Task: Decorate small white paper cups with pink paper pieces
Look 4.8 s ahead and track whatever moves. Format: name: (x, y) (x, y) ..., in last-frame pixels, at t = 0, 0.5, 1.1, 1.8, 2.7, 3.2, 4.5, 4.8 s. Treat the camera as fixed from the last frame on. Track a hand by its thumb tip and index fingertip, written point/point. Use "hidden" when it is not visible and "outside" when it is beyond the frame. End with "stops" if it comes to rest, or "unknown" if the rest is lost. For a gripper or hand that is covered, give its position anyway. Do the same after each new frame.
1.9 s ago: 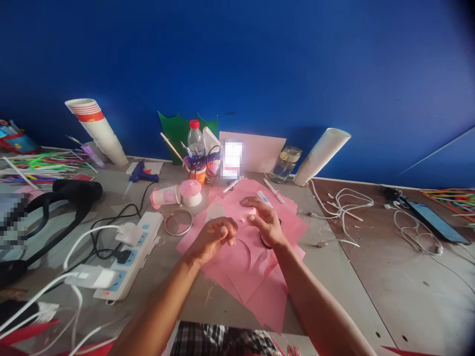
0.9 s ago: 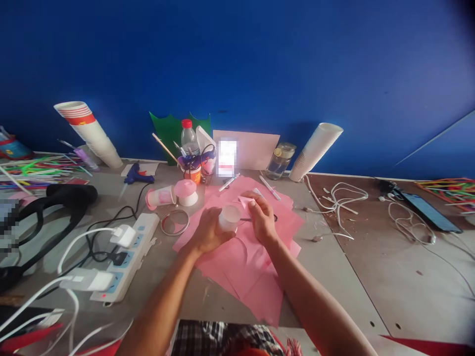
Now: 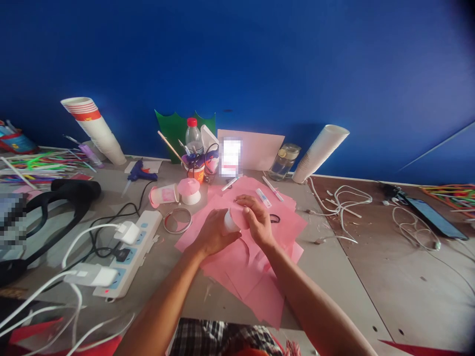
right hand: (245, 207)/(237, 205) (237, 212)/(231, 207) (235, 216)/(230, 205) (242, 217)/(241, 195) (231, 219)/(227, 207) (235, 219)/(239, 197) (228, 219)/(231, 204) (228, 219)/(231, 204)

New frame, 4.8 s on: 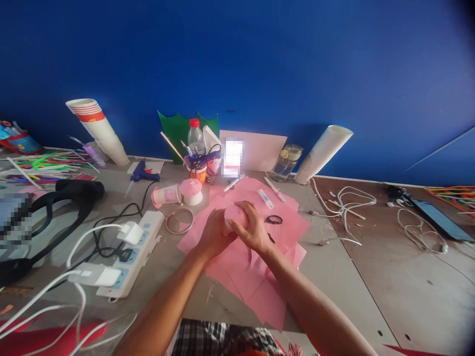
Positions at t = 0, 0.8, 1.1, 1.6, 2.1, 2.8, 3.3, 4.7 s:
small white paper cup: (230, 225) (230, 225) (227, 217) (224, 212) (228, 218) (231, 221) (228, 218) (227, 218)
pink paper cone: (235, 215) (235, 215) (227, 207) (219, 200) (228, 202) (232, 205) (229, 201) (228, 202)
left hand: (238, 229)/(236, 220) (238, 228)/(236, 218) (236, 222)/(229, 207) (219, 208)/(229, 206) (221, 209)/(235, 208) (225, 210)/(236, 215) (222, 208)/(234, 211) (221, 208)/(232, 210)
right hand: (230, 220)/(233, 205) (231, 220)/(235, 203) (247, 213)/(246, 194) (242, 210)/(240, 200) (243, 208)/(242, 196) (240, 211)/(234, 200) (239, 210)/(238, 197) (236, 212)/(234, 202)

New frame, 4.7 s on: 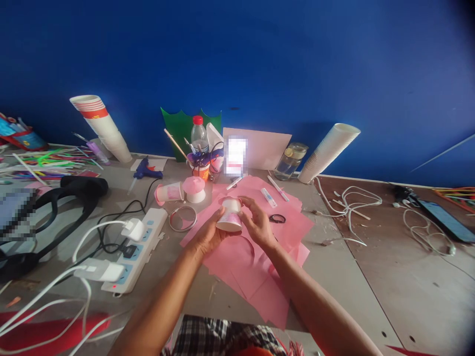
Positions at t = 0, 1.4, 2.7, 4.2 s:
small white paper cup: (230, 217) (232, 219) (237, 226) (237, 226)
pink paper cone: (232, 200) (234, 203) (241, 208) (242, 210)
left hand: (224, 206)/(235, 208) (227, 209)/(238, 210) (236, 215)/(246, 219) (236, 215)/(247, 220)

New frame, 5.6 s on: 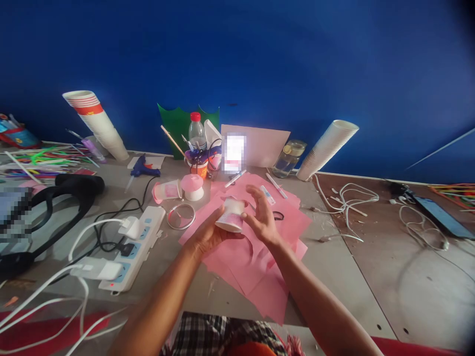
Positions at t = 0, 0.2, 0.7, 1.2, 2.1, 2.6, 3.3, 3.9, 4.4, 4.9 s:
small white paper cup: (231, 217) (228, 213) (228, 213) (228, 213) (225, 210) (224, 213) (226, 204) (231, 204) (231, 211) (231, 212)
pink paper cone: (235, 200) (231, 197) (230, 196) (230, 195) (226, 198) (225, 202) (222, 192) (227, 192) (234, 194) (236, 195)
left hand: (224, 205)/(239, 204) (220, 202)/(236, 201) (220, 201)/(235, 204) (220, 201)/(237, 204) (234, 213)/(228, 198) (234, 213)/(225, 196) (221, 202)/(226, 197) (226, 204)/(231, 200) (224, 203)/(235, 203) (224, 204)/(235, 205)
right hand: (242, 212)/(247, 192) (242, 211)/(245, 193) (239, 213)/(238, 200) (243, 210)/(241, 196) (247, 204)/(247, 192) (243, 207)/(243, 196) (235, 209)/(230, 199) (229, 216)/(235, 199) (244, 205)/(246, 192) (241, 206)/(239, 194)

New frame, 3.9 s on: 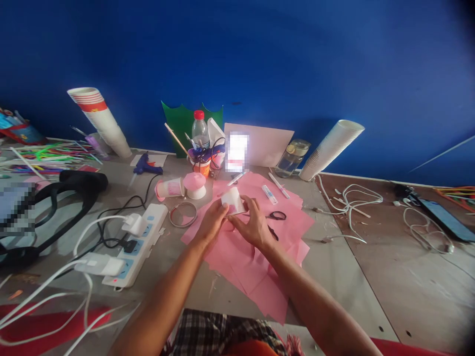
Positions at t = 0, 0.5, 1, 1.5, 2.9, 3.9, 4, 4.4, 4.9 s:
left hand: (229, 203)/(233, 199) (226, 202)/(237, 202) (226, 203)/(238, 204) (226, 202)/(237, 203) (222, 200)/(235, 199) (222, 201)/(238, 204) stops
right hand: (231, 215)/(238, 198) (247, 204)/(248, 191) (244, 205)/(242, 193) (244, 206)/(245, 190) (249, 204)/(248, 188) (249, 202)/(244, 197) (250, 201)/(245, 198) stops

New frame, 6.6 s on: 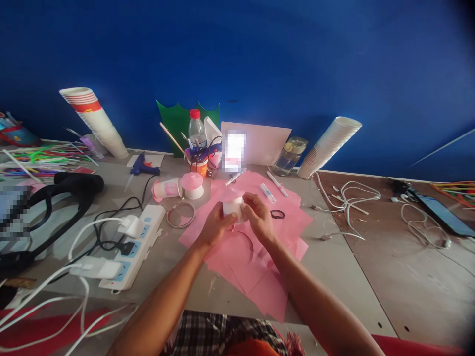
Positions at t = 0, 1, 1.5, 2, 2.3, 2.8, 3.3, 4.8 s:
small white paper cup: (232, 208) (232, 210) (241, 201) (249, 202) (243, 204) (240, 205) (232, 211) (299, 178)
pink paper cone: (232, 195) (233, 200) (249, 191) (247, 192) (240, 197) (230, 204) (226, 207) (301, 168)
left hand: (236, 213)/(234, 205) (238, 215)/(230, 201) (230, 213)/(223, 198) (229, 212)/(225, 200) (231, 214)/(227, 192) (233, 211)/(224, 194) (232, 210)/(226, 196) (235, 227)/(238, 222)
right hand: (244, 204)/(242, 197) (232, 214)/(234, 204) (243, 202)/(246, 195) (243, 204)/(253, 190) (243, 206)/(248, 191) (237, 213)/(239, 195) (234, 215)/(231, 198) (291, 177)/(303, 175)

